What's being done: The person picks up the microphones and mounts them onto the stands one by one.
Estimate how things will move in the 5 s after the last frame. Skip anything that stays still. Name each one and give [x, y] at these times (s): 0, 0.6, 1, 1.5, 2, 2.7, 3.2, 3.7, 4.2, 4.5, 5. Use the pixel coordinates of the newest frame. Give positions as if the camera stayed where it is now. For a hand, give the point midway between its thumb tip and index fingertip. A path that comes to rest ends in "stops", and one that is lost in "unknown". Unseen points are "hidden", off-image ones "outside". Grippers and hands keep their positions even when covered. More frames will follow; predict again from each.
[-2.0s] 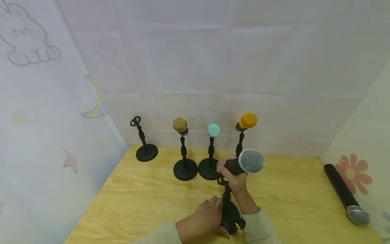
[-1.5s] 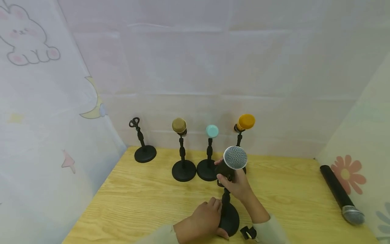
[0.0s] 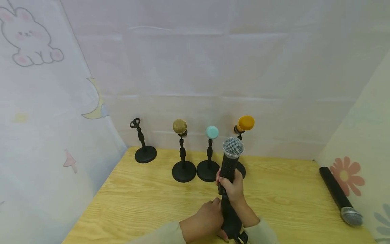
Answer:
thick black microphone with silver grille: [229, 165] [236, 173] [235, 179] [232, 162] [230, 161] [235, 164] [239, 167] [240, 176] [244, 165] [256, 158] [276, 158]
black microphone stand with round base: [227, 208] [228, 207] [229, 208] [229, 208] [229, 208] [231, 209] [230, 209] [231, 209] [231, 209] [228, 207] [212, 201]
left hand: [227, 229] [226, 230] [227, 228] [228, 226] [230, 227] [230, 229] [228, 230] [229, 230] [233, 226] [230, 225] [215, 218]
right hand: [224, 176] [228, 174] [227, 177] [226, 176] [225, 178] [227, 178] [228, 176] [230, 172] [233, 169] [246, 163] [268, 164]

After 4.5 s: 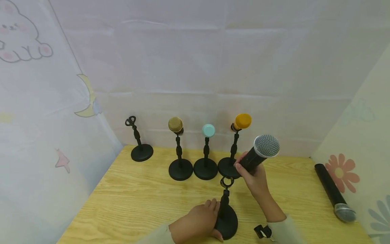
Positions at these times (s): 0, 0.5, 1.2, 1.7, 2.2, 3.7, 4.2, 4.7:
thick black microphone with silver grille: [254, 158] [274, 158] [290, 170] [295, 185] [298, 188] [295, 191] stops
black microphone stand with round base: [225, 205] [209, 199] [189, 194] [178, 192] [178, 192] [194, 198] [198, 198] [199, 198]
left hand: [226, 223] [212, 216] [192, 211] [182, 208] [183, 209] [198, 215] [202, 215] [203, 214]
right hand: [243, 162] [265, 162] [288, 167] [300, 179] [303, 182] unknown

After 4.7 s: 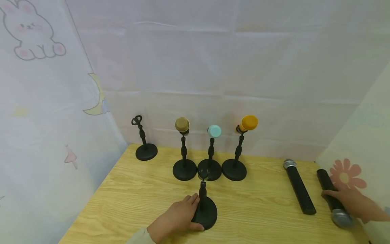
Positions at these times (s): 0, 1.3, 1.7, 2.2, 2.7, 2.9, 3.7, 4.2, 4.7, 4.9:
tapered black microphone with round silver grille: hidden [315, 160] [286, 157] [258, 155] [235, 153] [232, 155] [219, 159] [224, 161] stops
black microphone stand with round base: [203, 198] [211, 200] [213, 199] [214, 199] [214, 199] [214, 199] [216, 200] stops
left hand: [207, 215] [214, 217] [216, 216] [217, 215] [217, 216] [217, 215] [219, 217] [220, 218] stops

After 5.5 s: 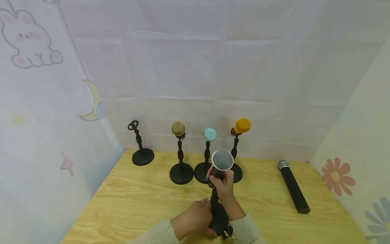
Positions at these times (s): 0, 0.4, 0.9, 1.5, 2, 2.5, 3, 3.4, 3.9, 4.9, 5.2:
tapered black microphone with round silver grille: [220, 167] [219, 168] [219, 179] [220, 183] [220, 180] [221, 180] [221, 180] [235, 180] [252, 178] [277, 161] [278, 153]
black microphone stand with round base: [215, 203] [215, 204] [216, 205] [216, 206] [216, 205] [215, 206] [215, 206] [227, 204] [240, 203] [262, 186] [263, 180]
left hand: [216, 226] [217, 222] [218, 222] [218, 222] [219, 221] [215, 222] [216, 222] [226, 221] [238, 219] [258, 203] [261, 195]
right hand: [215, 174] [213, 176] [210, 178] [211, 177] [217, 177] [223, 202] [223, 225] [234, 224] [243, 223] [263, 202] [266, 194]

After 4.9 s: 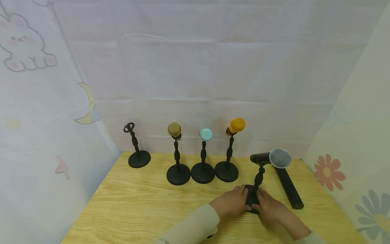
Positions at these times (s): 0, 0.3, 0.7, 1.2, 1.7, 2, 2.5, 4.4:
tapered black microphone with round silver grille: [271, 159] [272, 151] [272, 144] [268, 136] [266, 133] stops
black microphone stand with round base: [258, 184] [259, 177] [259, 169] [256, 162] [255, 160] stops
left hand: [255, 201] [257, 193] [257, 185] [256, 179] [256, 181] [251, 183] [226, 188] [144, 160]
right hand: [259, 199] [262, 191] [262, 182] [260, 174] [259, 171] [262, 170] [280, 168] [292, 177]

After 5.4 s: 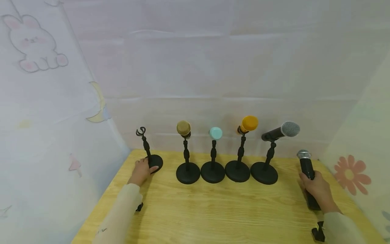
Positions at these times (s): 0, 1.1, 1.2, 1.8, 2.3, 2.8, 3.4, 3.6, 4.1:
thick black microphone with silver grille: hidden [308, 163] [306, 162] [297, 163] [289, 167] [272, 161] [252, 162] [244, 167] [239, 171]
black microphone stand with round base: [148, 150] [167, 181] [170, 183] [190, 192] [202, 196] [213, 200] [223, 201] [226, 202] [229, 203]
left hand: [155, 163] [174, 197] [177, 199] [195, 210] [207, 215] [217, 218] [227, 219] [229, 219] [232, 220]

